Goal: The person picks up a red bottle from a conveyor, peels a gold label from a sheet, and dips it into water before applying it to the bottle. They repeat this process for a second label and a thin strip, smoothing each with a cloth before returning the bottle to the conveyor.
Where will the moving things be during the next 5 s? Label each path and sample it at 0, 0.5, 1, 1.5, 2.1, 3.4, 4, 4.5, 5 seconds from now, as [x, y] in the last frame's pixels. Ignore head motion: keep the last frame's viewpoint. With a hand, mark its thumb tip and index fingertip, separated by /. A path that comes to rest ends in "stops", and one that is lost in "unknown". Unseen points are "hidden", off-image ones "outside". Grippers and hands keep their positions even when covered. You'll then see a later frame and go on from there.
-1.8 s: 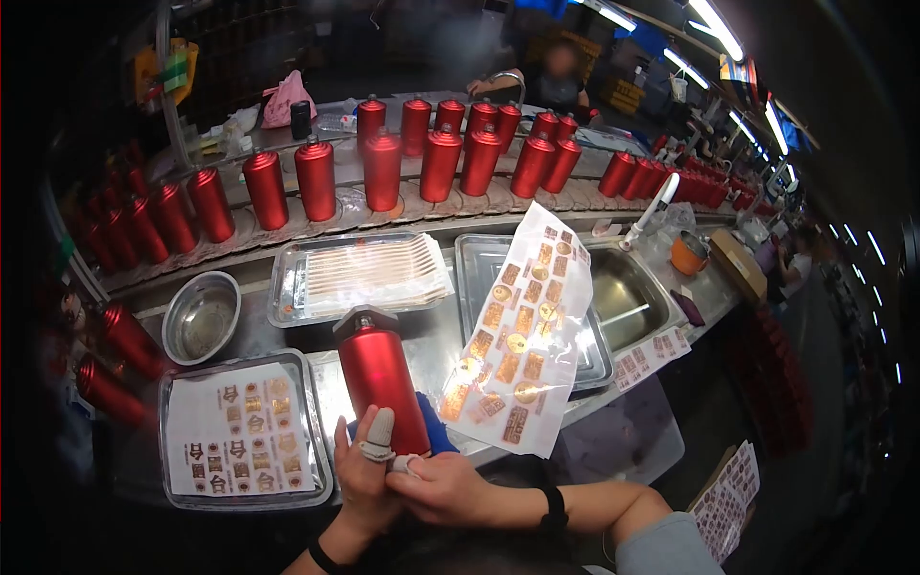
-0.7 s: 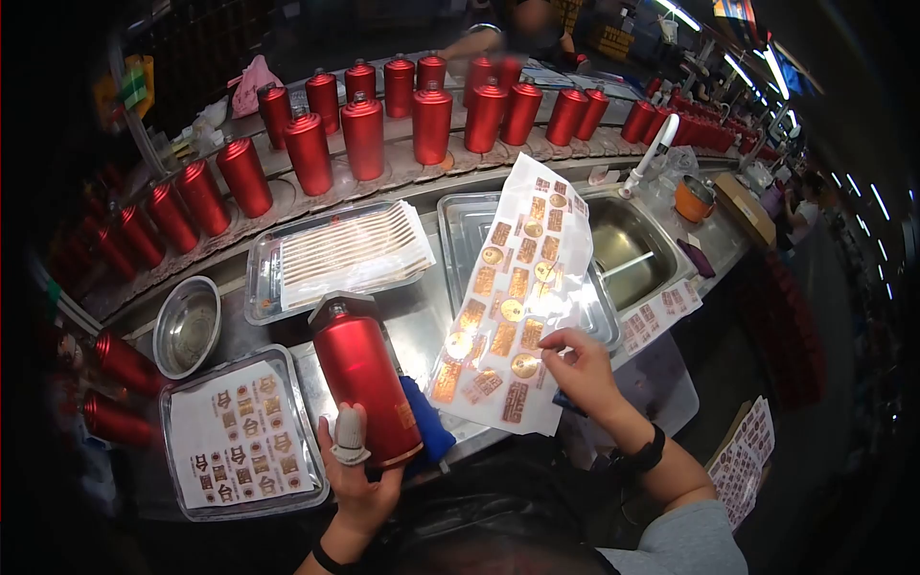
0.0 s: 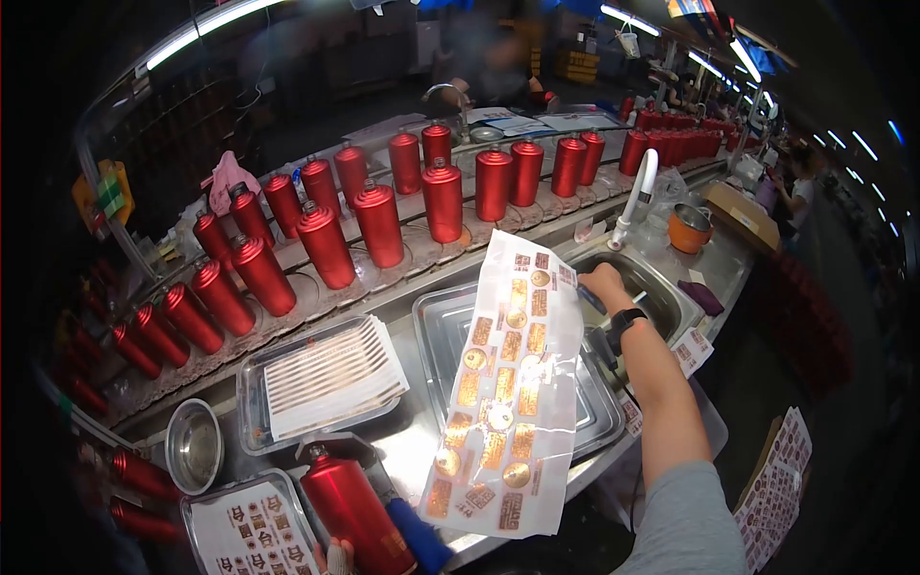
red bottle: [354, 515] [349, 511] [356, 515] [347, 518] [332, 524] [338, 518] stops
gold label: hidden hidden hidden hidden [338, 571] [336, 504] stops
small blue scraper card: [591, 299] [591, 287] [625, 318] [588, 395] hidden hidden hidden hidden hidden
left hand: [372, 568]/[339, 542] [357, 567]/[341, 545] [381, 572]/[341, 547] outside/[306, 538] outside/[303, 538] [334, 524]/[307, 493] stops
right hand: [580, 279]/[593, 280] [569, 274]/[582, 280] [605, 313]/[620, 308] [545, 359]/[549, 357] [344, 572]/[350, 564] [341, 509]/[355, 476] [349, 502]/[355, 471] [341, 509]/[356, 474] [342, 508]/[356, 473]

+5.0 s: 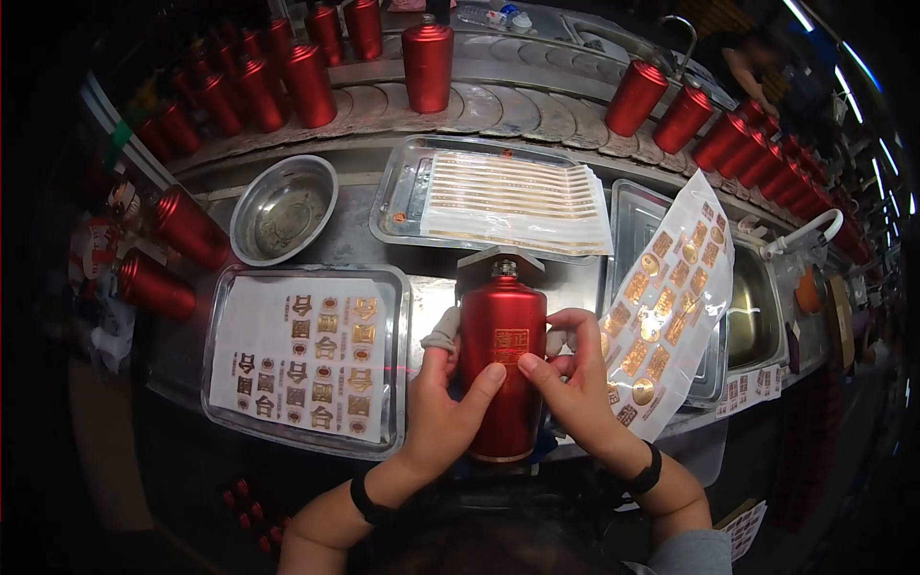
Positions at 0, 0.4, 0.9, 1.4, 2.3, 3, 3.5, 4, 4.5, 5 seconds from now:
left hand: [500, 368]/[461, 313] [501, 366]/[467, 317] [488, 353]/[468, 308] [498, 360]/[467, 307] [499, 358]/[464, 306] [493, 356]/[467, 306] [493, 365]/[461, 304] [493, 364]/[460, 306] [489, 357]/[462, 303] [496, 357]/[466, 309]
right hand: [522, 357]/[550, 320] [522, 359]/[550, 318] [531, 367]/[553, 319] [523, 376]/[554, 320] [523, 363]/[553, 319] [524, 356]/[554, 318] [522, 367]/[553, 319] [522, 364]/[554, 317] [530, 357]/[553, 321] [520, 354]/[552, 319]

